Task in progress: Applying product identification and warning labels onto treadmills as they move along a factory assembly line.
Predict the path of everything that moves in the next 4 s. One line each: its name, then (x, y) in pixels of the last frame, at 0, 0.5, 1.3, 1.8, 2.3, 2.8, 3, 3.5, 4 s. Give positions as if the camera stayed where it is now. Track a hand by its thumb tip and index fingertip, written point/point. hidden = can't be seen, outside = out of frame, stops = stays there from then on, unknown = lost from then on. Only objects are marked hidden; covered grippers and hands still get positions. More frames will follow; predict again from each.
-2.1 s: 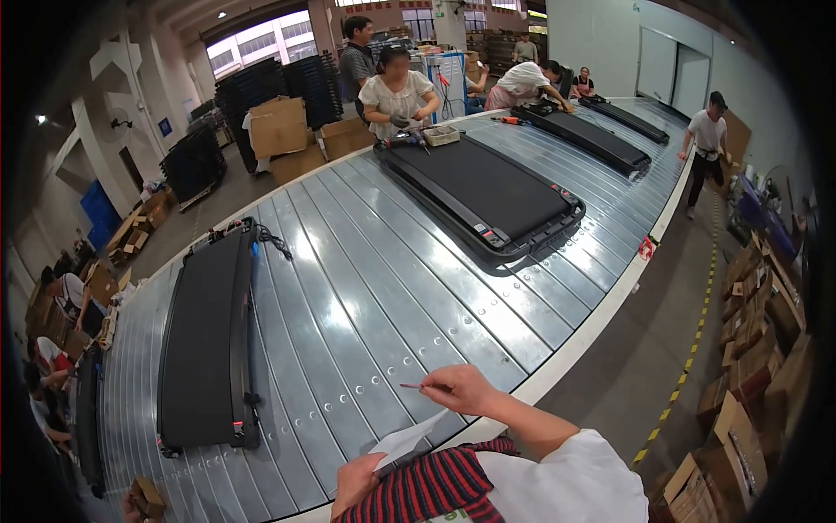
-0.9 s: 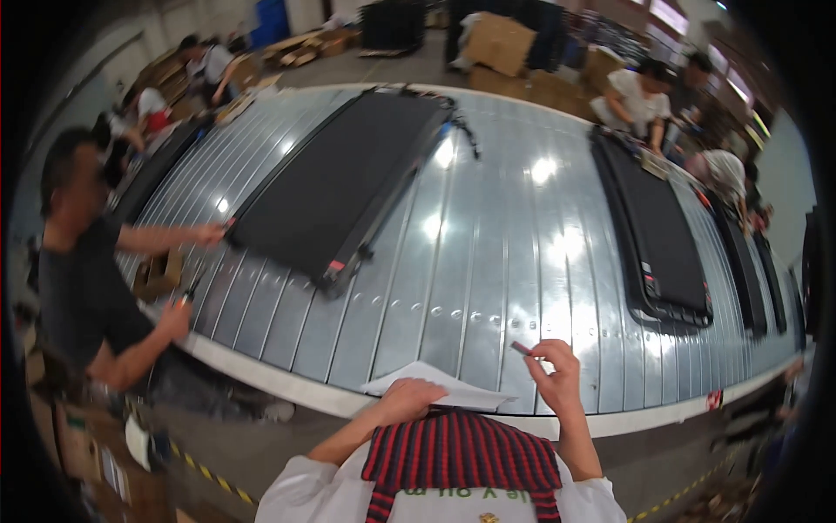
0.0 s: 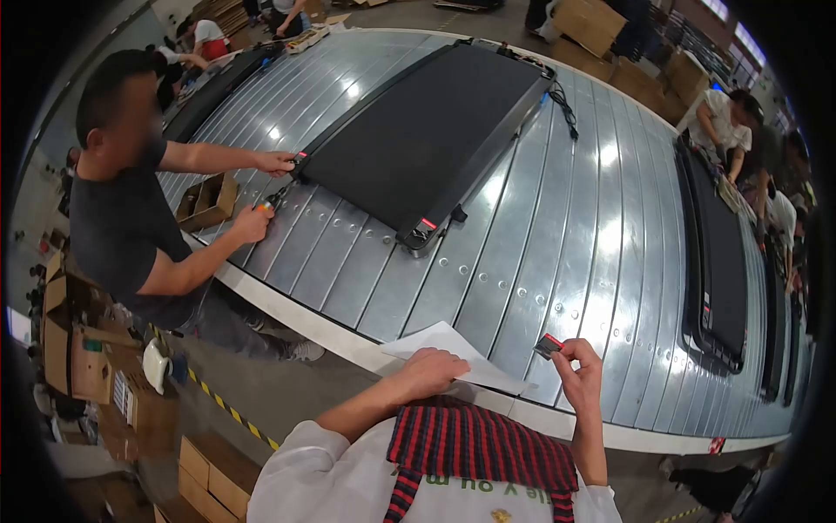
red and black warning label: (547, 346) (506, 307) (449, 229) stops
white label backing sheets: (457, 357) (408, 319) (386, 251) (389, 252) stops
left hand: (446, 374)/(461, 370) (377, 320)/(391, 314) (385, 238)/(389, 239) (397, 234)/(402, 235) (396, 239)/(403, 236) (398, 236)/(402, 238) (398, 236)/(403, 238) (402, 237)/(406, 238) (406, 237)/(409, 237)
right hand: (554, 356)/(559, 354) (512, 315)/(515, 319) (455, 231)/(457, 233) stops

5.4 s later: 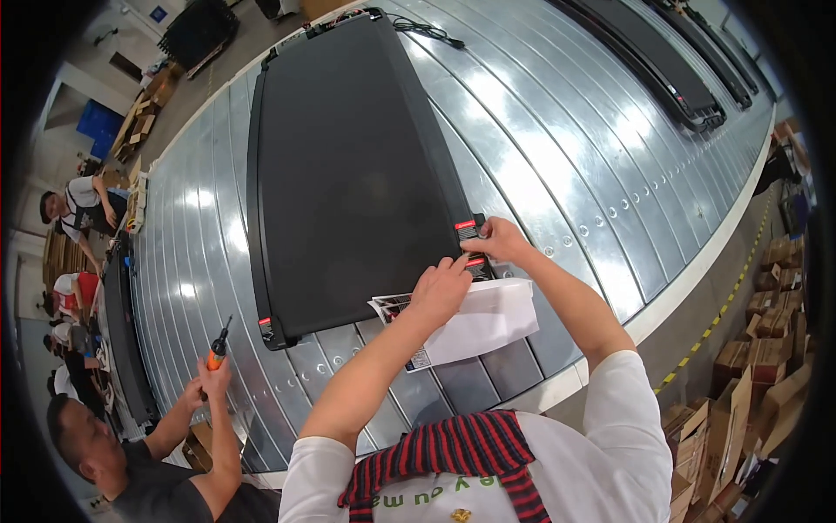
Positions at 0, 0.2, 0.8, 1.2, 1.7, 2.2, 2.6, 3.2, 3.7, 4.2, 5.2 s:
red and black warning label: (468, 235) (468, 241) (470, 237) (465, 236) (470, 254) (475, 238) (476, 238) hidden hidden (477, 225) (481, 225)
white label backing sheets: (457, 323) (461, 319) (460, 320) (456, 318) (462, 320) (466, 314) (466, 314) (453, 317) (462, 317) (473, 310) (475, 308)
left hand: (456, 294)/(459, 284) (455, 292)/(456, 285) (455, 290)/(459, 284) (454, 288)/(456, 282) (457, 288)/(460, 283) (464, 280)/(467, 276) (466, 278)/(469, 273) (452, 289)/(451, 281) (459, 285)/(459, 280) (471, 278)/(475, 273) (475, 275)/(479, 272)
right hand: (465, 247)/(487, 238) (456, 222)/(480, 227) (477, 235)/(484, 231) (472, 233)/(463, 220) (463, 233)/(457, 227) (472, 226)/(465, 220) (474, 229)/(468, 220) (454, 237)/(451, 229) (458, 226)/(454, 223) (480, 230)/(473, 216) (483, 226)/(479, 205)

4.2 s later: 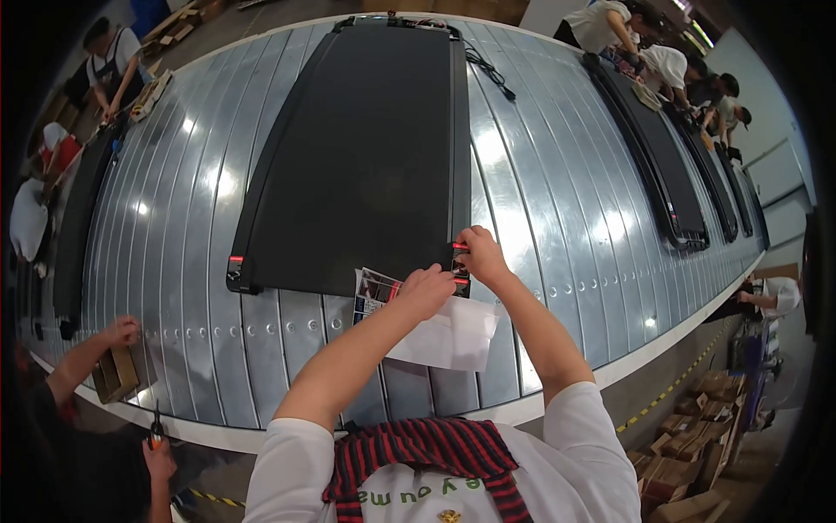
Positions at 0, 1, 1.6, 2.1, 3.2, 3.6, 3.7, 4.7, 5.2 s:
left hand: (438, 298)/(442, 295) (442, 296)/(446, 295) (442, 296)/(445, 296) (439, 296)/(444, 296) (424, 304)/(424, 298) (429, 294)/(441, 280) (438, 293)/(445, 286) (458, 307)/(457, 302) (461, 304)/(459, 301)

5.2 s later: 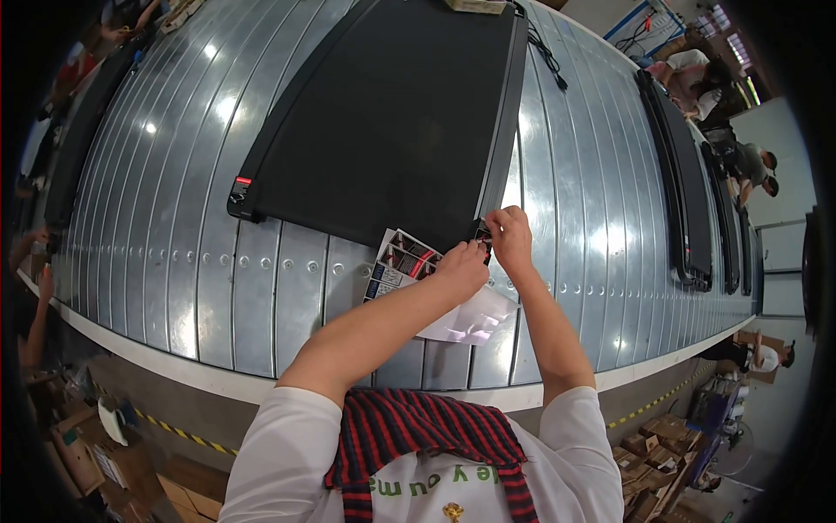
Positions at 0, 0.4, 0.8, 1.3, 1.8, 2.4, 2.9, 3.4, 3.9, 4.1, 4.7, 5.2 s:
white label backing sheets: (441, 298) (440, 297) (438, 296) (434, 297) (438, 295) (362, 333) (317, 371) (311, 382) (307, 381) (303, 382) (297, 397) (380, 419)
left hand: (471, 275)/(470, 272) (469, 278)/(469, 274) (471, 278)/(469, 275) (469, 280)/(468, 276) (472, 279)/(470, 277) (391, 367)/(395, 363) (335, 386)/(340, 381) (298, 386)/(301, 380) (293, 386)/(296, 377) (292, 388)/(293, 379) (286, 404)/(288, 393) (370, 435)/(367, 424)
right hand: (492, 221)/(493, 217) (495, 242)/(496, 241) (498, 219)/(498, 219) (493, 220)/(493, 219) (492, 220)/(494, 215) (481, 229)/(490, 234) (473, 238)/(485, 240) (485, 236)/(489, 234) (484, 231)/(487, 235) (485, 237)/(489, 238) (482, 232)/(487, 235) (468, 221)/(471, 225)

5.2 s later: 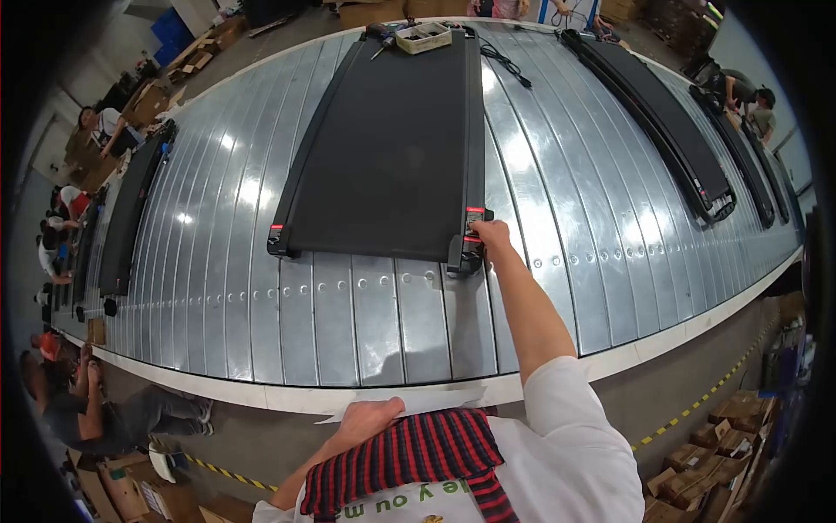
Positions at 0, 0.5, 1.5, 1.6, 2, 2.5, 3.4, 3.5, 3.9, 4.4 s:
white label backing sheets: (408, 404) (407, 384) (275, 305) (256, 301) (199, 286) (190, 264) (178, 270) (179, 269) (187, 271) (210, 282)
left hand: (398, 419)/(396, 410) (394, 403)/(393, 394) (264, 349)/(271, 330) (264, 357)/(272, 338) (223, 338)/(230, 320) (199, 314)/(218, 295) (187, 320)/(206, 307) (188, 318)/(208, 306) (193, 315)/(208, 301) (225, 296)/(235, 290)
right hand: (471, 226)/(477, 230) (476, 221)/(482, 227) (328, 314)/(326, 305) (298, 311)/(300, 299) (248, 342)/(246, 331) (223, 339)/(228, 323) (204, 330)/(207, 333) (203, 330)/(208, 333) (211, 333)/(215, 330) (211, 311)/(210, 311)

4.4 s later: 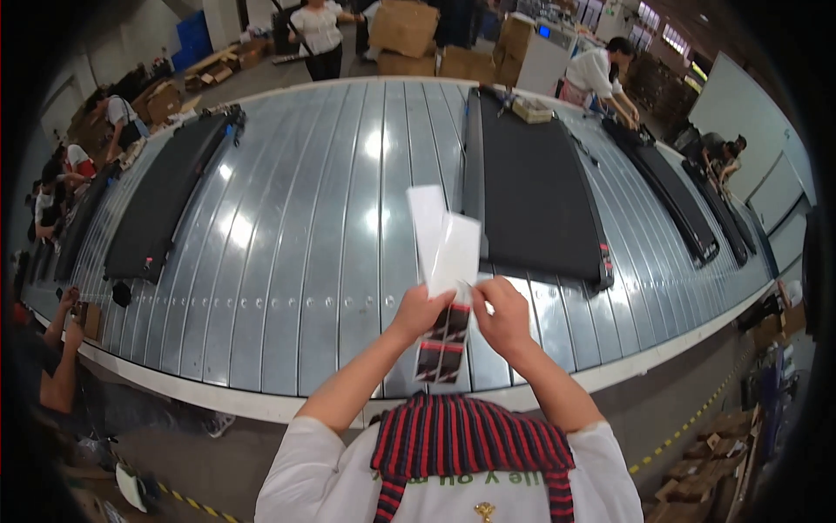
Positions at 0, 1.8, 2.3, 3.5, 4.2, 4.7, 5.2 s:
white label backing sheets: (444, 272) (400, 345) (406, 356) (427, 338) (453, 296) (457, 294) (458, 284)
QR code label: hidden (478, 274) (462, 272) (497, 249) (474, 231) stops
left hand: (448, 292)/(446, 289) (382, 324)/(378, 319) (389, 334)/(387, 329) (410, 308)/(413, 307) (439, 268)/(446, 267) (439, 265)/(446, 264) (447, 259)/(450, 259)
right hand: (477, 298)/(480, 297) (491, 278)/(491, 280) (472, 292)/(474, 279) (505, 252)/(504, 255) (479, 231)/(485, 235) stops

